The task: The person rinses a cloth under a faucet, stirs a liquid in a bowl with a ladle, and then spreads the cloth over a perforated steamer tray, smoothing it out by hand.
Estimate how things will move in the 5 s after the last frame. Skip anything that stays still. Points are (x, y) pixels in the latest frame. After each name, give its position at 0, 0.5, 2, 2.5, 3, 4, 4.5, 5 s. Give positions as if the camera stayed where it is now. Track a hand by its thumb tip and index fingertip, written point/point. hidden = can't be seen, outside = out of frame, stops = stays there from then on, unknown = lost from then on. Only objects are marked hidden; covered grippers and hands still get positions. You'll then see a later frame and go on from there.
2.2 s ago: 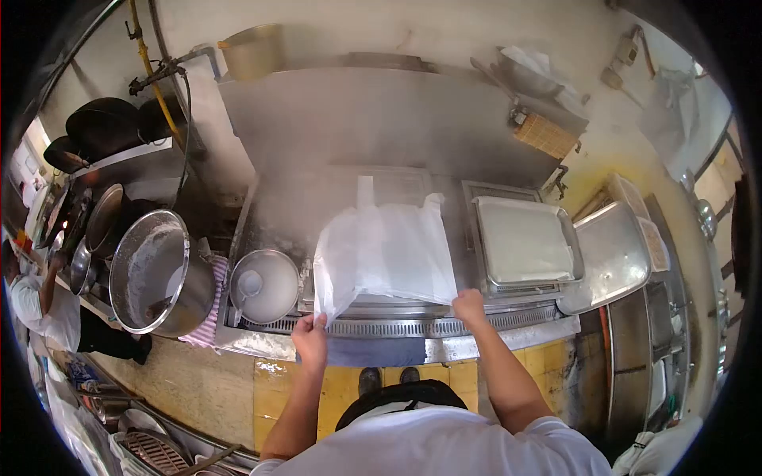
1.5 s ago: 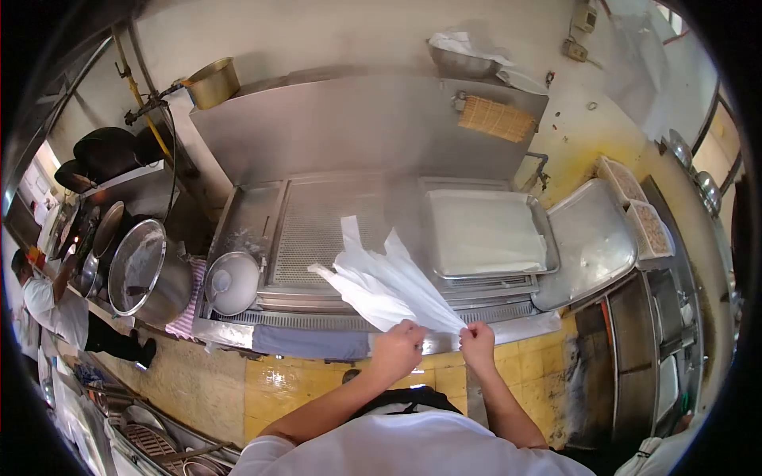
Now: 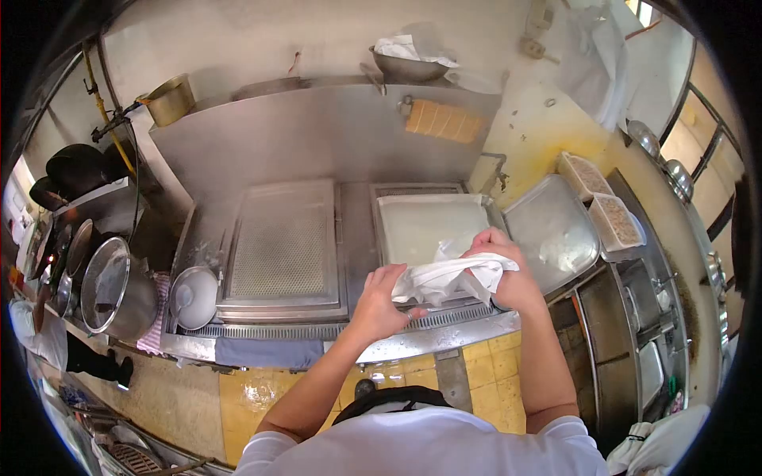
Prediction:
white plastic bag: (450, 277) (458, 277) (503, 215) (509, 97) (470, 75) (473, 82) stops
white steaming cloth: (431, 226) (431, 226) (431, 226) (431, 226) (431, 226) (451, 231) (445, 242) (474, 229)
left hand: (422, 309)/(408, 271) (429, 300)/(420, 293) (484, 198)/(469, 187) (449, 233)/(439, 227) (431, 250)/(421, 245) (418, 230)/(413, 225) (404, 224)/(398, 225) (398, 229)/(394, 231)
right hand: (464, 274)/(465, 261) (464, 268)/(464, 256) (509, 222)/(501, 205) (519, 90)/(520, 92) (481, 78)/(491, 76) (488, 221)/(487, 218) (478, 218)/(476, 217) (521, 197)/(517, 198)

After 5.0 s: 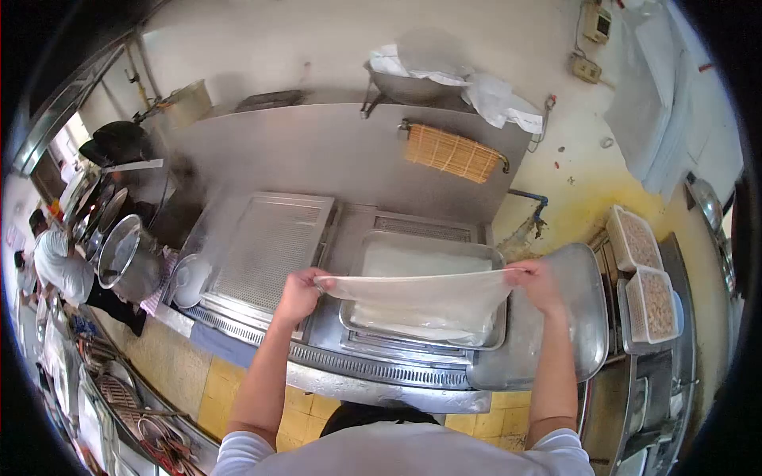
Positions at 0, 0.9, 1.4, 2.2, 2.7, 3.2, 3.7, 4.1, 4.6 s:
white steaming cloth: (423, 305) (162, 247) (137, 240) (240, 310) (259, 295) (276, 275) (272, 272) (264, 267) (267, 267)
left hand: (334, 281)/(333, 281) (103, 197)/(109, 199) (92, 196)/(98, 195) (194, 273)/(195, 271) (215, 243)/(213, 243) (233, 211)/(232, 211) (232, 205)/(231, 200) (231, 214)/(236, 205) (231, 215)/(239, 207)
right hand: (510, 273)/(506, 273) (210, 197)/(221, 197) (143, 208)/(154, 212) (281, 298)/(286, 298) (310, 266)/(313, 264) (338, 236)/(346, 237) (314, 236)/(322, 231) (242, 216)/(253, 213) (220, 241)/(222, 241)

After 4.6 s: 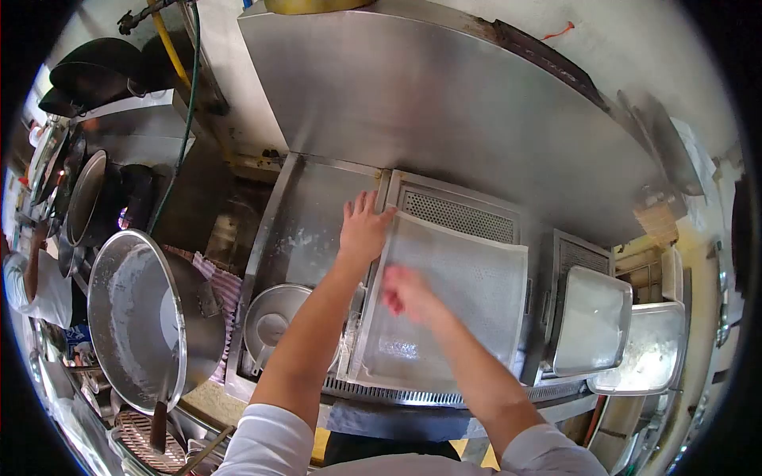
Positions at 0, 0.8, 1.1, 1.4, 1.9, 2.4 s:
left hand: (379, 222)/(394, 207) (375, 381)/(383, 364) (414, 370)/(417, 349) (435, 373)/(439, 358) (414, 380)/(417, 365) (367, 362)/(372, 352)
right hand: (380, 282)/(381, 281) (492, 385)/(489, 382) (520, 333)/(519, 326) (520, 251)/(532, 241) (511, 338)/(532, 306) (407, 368)/(404, 365)

